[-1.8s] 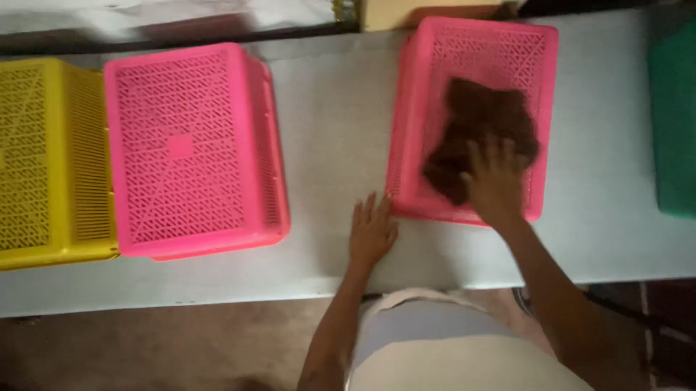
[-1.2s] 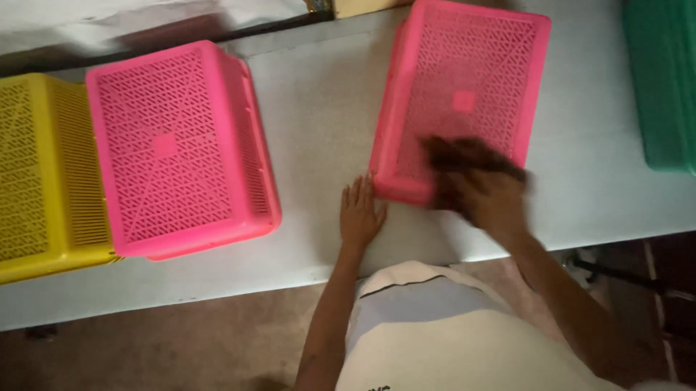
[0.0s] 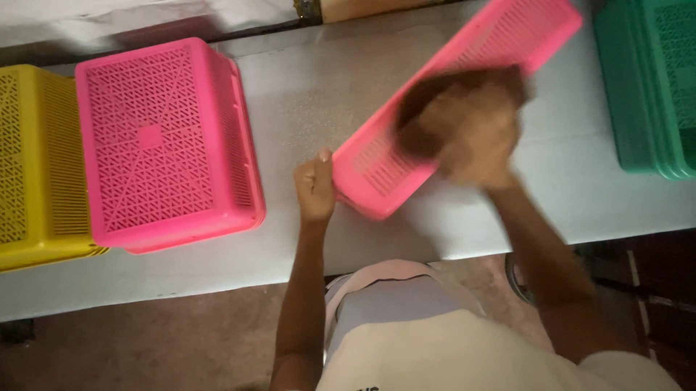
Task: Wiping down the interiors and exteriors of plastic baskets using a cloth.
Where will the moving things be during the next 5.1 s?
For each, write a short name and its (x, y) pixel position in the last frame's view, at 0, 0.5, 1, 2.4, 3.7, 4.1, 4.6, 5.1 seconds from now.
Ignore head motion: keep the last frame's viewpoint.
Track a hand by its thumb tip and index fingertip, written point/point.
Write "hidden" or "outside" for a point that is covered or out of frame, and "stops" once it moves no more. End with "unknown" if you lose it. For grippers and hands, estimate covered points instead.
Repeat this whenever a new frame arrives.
brown cloth: (451, 106) (455, 123) (557, 62) (525, 129) (460, 47) (487, 134) (544, 211) (444, 141)
pink plastic basket: (451, 103) (460, 106) (448, 128) (409, 153) (389, 124) (387, 114) (390, 127) (360, 133)
left hand: (319, 152)/(329, 187) (323, 157)/(329, 194) (329, 167)/(327, 197) (283, 174)/(299, 187) (443, 199)/(434, 193) (432, 185)/(433, 184) (350, 188)/(349, 191) (432, 213)/(441, 203)
right hand: (441, 138)/(438, 112) (403, 171)/(397, 146) (548, 89)/(555, 87) (472, 154)/(478, 125) (472, 26)/(489, 6) (478, 140)/(501, 135) (559, 212)/(559, 222) (456, 157)/(466, 124)

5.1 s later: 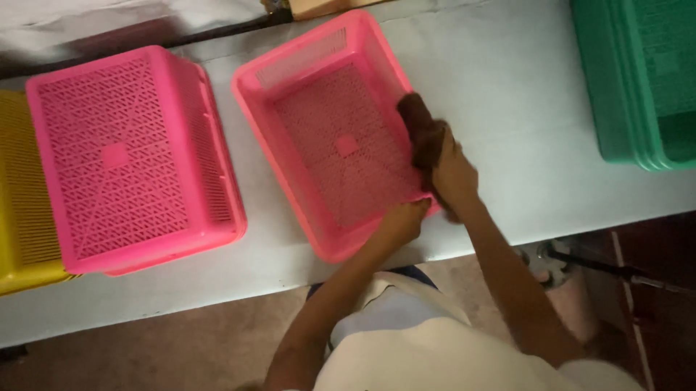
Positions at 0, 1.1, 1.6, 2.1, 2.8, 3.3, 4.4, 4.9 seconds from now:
brown cloth: (426, 144) (446, 196) (539, 156) (420, 72) (514, 205) (334, 198) (323, 178) (423, 142)
pink plastic basket: (341, 139) (357, 130) (351, 149) (365, 178) (369, 171) (382, 174) (375, 177) (378, 179)
left hand: (419, 216)/(427, 205) (410, 222)/(416, 218) (428, 191)/(414, 175) (406, 242)/(425, 224) (421, 242)/(431, 219) (272, 178)/(259, 173) (280, 166)/(255, 154) (280, 177)/(257, 155)
right hand: (439, 161)/(448, 126) (453, 203)/(461, 194) (524, 182)/(523, 182) (421, 99)/(418, 60) (532, 216)/(531, 202) (367, 221)/(357, 177) (308, 186)/(300, 171) (403, 135)/(419, 125)

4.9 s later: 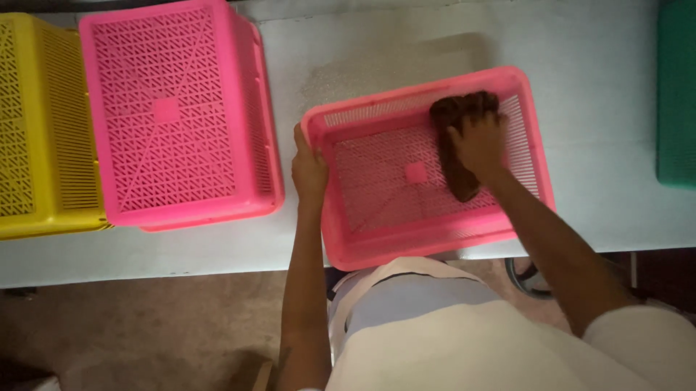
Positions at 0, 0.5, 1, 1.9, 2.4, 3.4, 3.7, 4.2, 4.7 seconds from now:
brown cloth: (462, 139) (378, 148) (469, 162) (433, 205) (355, 189) (586, 180) (621, 177) outside (315, 135)
pink plastic basket: (422, 168) (425, 172) (419, 171) (420, 167) (424, 166) (542, 89) (576, 80) stops
left hand: (314, 151)/(295, 125) (316, 155)/(298, 125) (310, 158)/(291, 122) (310, 156)/(290, 117) (314, 149)/(291, 115) (433, 157)/(403, 140) (476, 178)/(468, 159) (471, 207)/(469, 181) (223, 186)/(198, 169)
right hand: (443, 128)/(461, 121) (371, 164)/(367, 140) (450, 183)/(483, 160) (450, 218)/(458, 220) (356, 199)/(344, 187) (562, 199)/(588, 203) (614, 196)/(642, 198) outside (327, 138)/(344, 117)

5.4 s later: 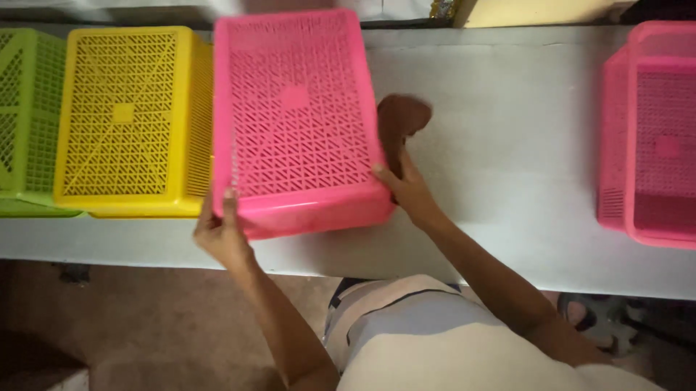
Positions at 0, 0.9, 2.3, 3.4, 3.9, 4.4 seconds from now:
brown cloth: (399, 125) (578, 151) (476, 156) (561, 182) (583, 56) (597, 210)
pink plastic basket: (297, 111) (516, 133) (503, 118) (514, 133) (513, 136) (528, 127)
left hand: (236, 192)/(215, 187) (452, 230)/(422, 181) (446, 221)/(423, 181) (446, 232)/(426, 184) (451, 228)/(430, 182) (456, 219)/(435, 175)
right hand: (359, 161)/(383, 132) (570, 220)/(578, 202) (455, 174)/(445, 162) (550, 217)/(551, 192) (573, 57)/(582, 38) (583, 232)/(595, 212)

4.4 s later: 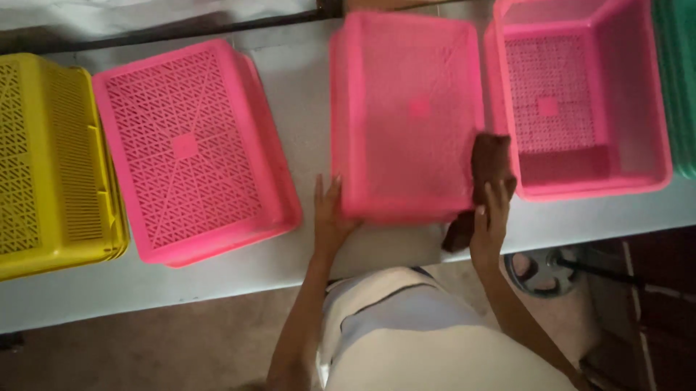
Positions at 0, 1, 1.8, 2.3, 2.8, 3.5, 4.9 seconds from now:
brown cloth: (487, 182) (396, 145) (432, 175) outside (525, 119) (402, 128) (618, 20)
pink plastic basket: (413, 114) (386, 106) (404, 126) (392, 118) (441, 102) (358, 129) (434, 131)
left hand: (370, 216)/(340, 177) (373, 180)/(366, 163) (401, 216)/(396, 188) (400, 221)/(393, 192) (410, 198)/(405, 163) (391, 246)/(370, 266) (411, 267)/(408, 258)
right hand: (480, 205)/(486, 184) (387, 152)/(374, 110) (406, 229)/(414, 173) outside (525, 127)/(517, 37) (404, 85)/(403, 15) (599, 51)/(600, 21)

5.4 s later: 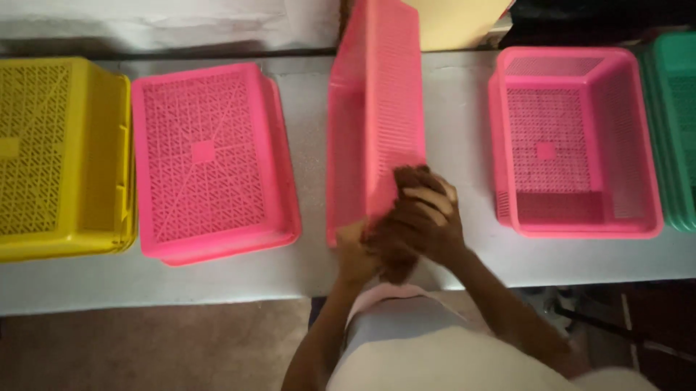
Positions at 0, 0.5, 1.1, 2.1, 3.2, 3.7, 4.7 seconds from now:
brown cloth: (405, 220) (388, 11) (465, 208) (417, 79) (494, 189) (446, 138) (448, 266)
pink plastic basket: (375, 125) (352, 143) (357, 132) (359, 144) (376, 156) (362, 175) (378, 137)
left hand: (399, 243)/(379, 242) (376, 248)/(350, 263) (418, 220)/(416, 216) (439, 237)/(415, 242) (421, 211)/(429, 190) (408, 236)/(412, 234) (337, 171)/(335, 164)
right hand: (395, 223)/(396, 202) (381, 2)/(393, 7) (470, 225)/(473, 218) (417, 76)/(434, 45) (495, 202)/(503, 193) (432, 129)/(445, 106) (459, 260)/(463, 234)

